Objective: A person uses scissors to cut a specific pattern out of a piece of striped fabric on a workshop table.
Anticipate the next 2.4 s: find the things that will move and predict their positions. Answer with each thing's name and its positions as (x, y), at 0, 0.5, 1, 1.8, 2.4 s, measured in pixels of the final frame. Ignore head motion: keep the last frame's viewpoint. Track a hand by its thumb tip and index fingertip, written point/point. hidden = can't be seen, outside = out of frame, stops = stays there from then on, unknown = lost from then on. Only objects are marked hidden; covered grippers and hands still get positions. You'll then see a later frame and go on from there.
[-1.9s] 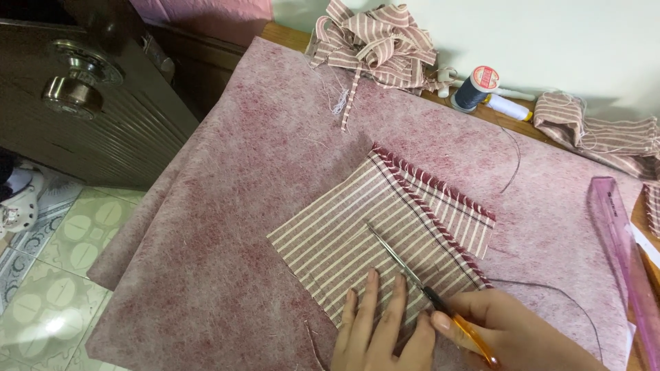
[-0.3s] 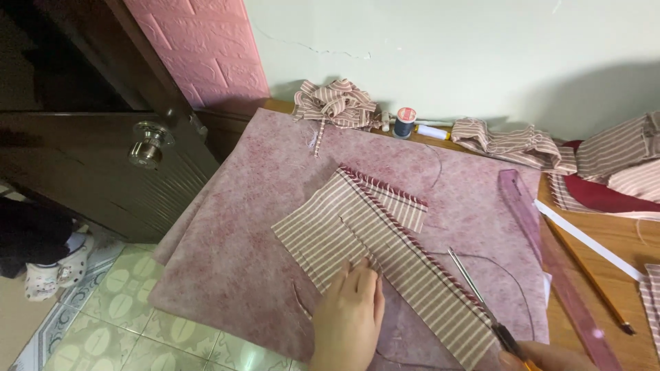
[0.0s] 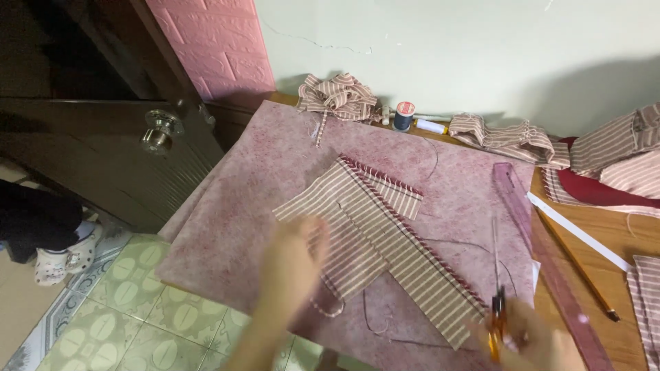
orange-handled scissors: (497, 299) (467, 261) (477, 183) (405, 229) (453, 215)
large striped fabric with red frayed edge: (369, 218) (367, 214) (367, 204) (359, 206) (385, 225)
left hand: (326, 229)/(324, 229) (302, 206)/(301, 202) (308, 207)/(299, 201) (309, 234)/(306, 224) (379, 291)/(365, 266)
right hand: (470, 322)/(494, 333) (468, 293)/(469, 276) (478, 215)/(483, 209) (380, 264)/(392, 252) (448, 256)/(460, 252)

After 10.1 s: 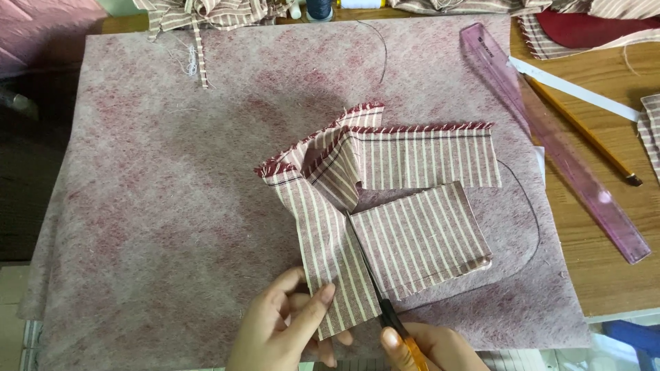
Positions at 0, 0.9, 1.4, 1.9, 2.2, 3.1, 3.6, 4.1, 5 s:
orange-handled scissors: (385, 305) (386, 291) (562, 256) (494, 174) (489, 170) (506, 209) stops
small rectangular striped fabric piece: (420, 240) (420, 240) (420, 240) (422, 249) (423, 245) (438, 251) (493, 150) (498, 166) (486, 150)
left hand: (331, 295)/(313, 266) (330, 293)/(338, 277) (292, 268)/(286, 252) (377, 236)/(356, 214) (384, 232)/(365, 226) (448, 231)/(433, 217) (506, 117)/(515, 93) (507, 122)/(505, 145) (482, 79)/(512, 116)
right hand: (381, 333)/(393, 364) (390, 317)/(415, 366) (548, 308)/(574, 316) (529, 225)/(548, 218) (535, 218)/(554, 142) (497, 220)/(473, 178) (558, 118)/(557, 107) (580, 89)/(553, 80) (562, 96)/(545, 69)

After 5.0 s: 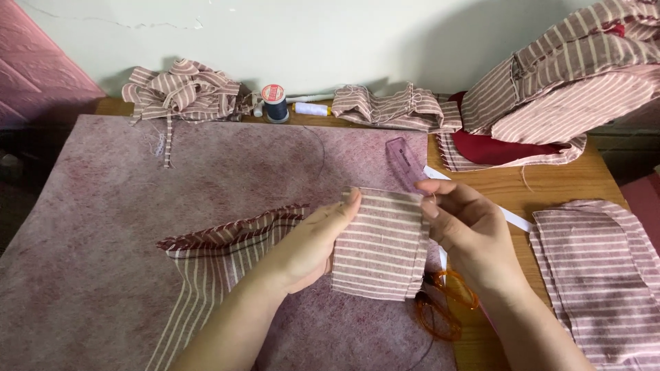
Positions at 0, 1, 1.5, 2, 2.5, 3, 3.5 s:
small rectangular striped fabric piece: (379, 244) (389, 243) (393, 229) (394, 224) (394, 222) (393, 228) (365, 222)
left hand: (355, 197)/(392, 222) (356, 201)/(396, 219) (382, 229)/(386, 209) (381, 251)/(381, 200) (387, 254)/(382, 204) (400, 226)/(399, 213) (362, 207)/(369, 196)
right hand: (426, 211)/(420, 188) (429, 208)/(428, 188) (417, 196)/(417, 200) (410, 199)/(414, 189) (414, 199)/(420, 187) (406, 214)/(411, 201) (462, 188)/(446, 176)

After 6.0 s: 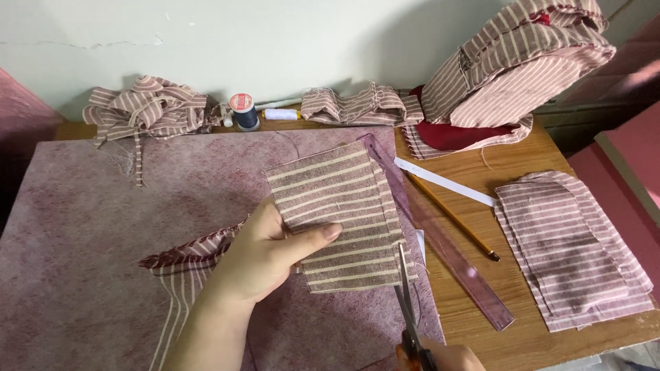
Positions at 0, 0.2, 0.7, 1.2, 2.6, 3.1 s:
left hand: (336, 235)/(341, 209) (336, 236)/(344, 217) (336, 236)/(341, 207) (335, 231)/(341, 210) (347, 232)/(345, 175) (349, 236)/(350, 199)
right hand: (401, 353)/(406, 364) (404, 354)/outside (411, 356)/outside (423, 366)/(414, 370) unknown

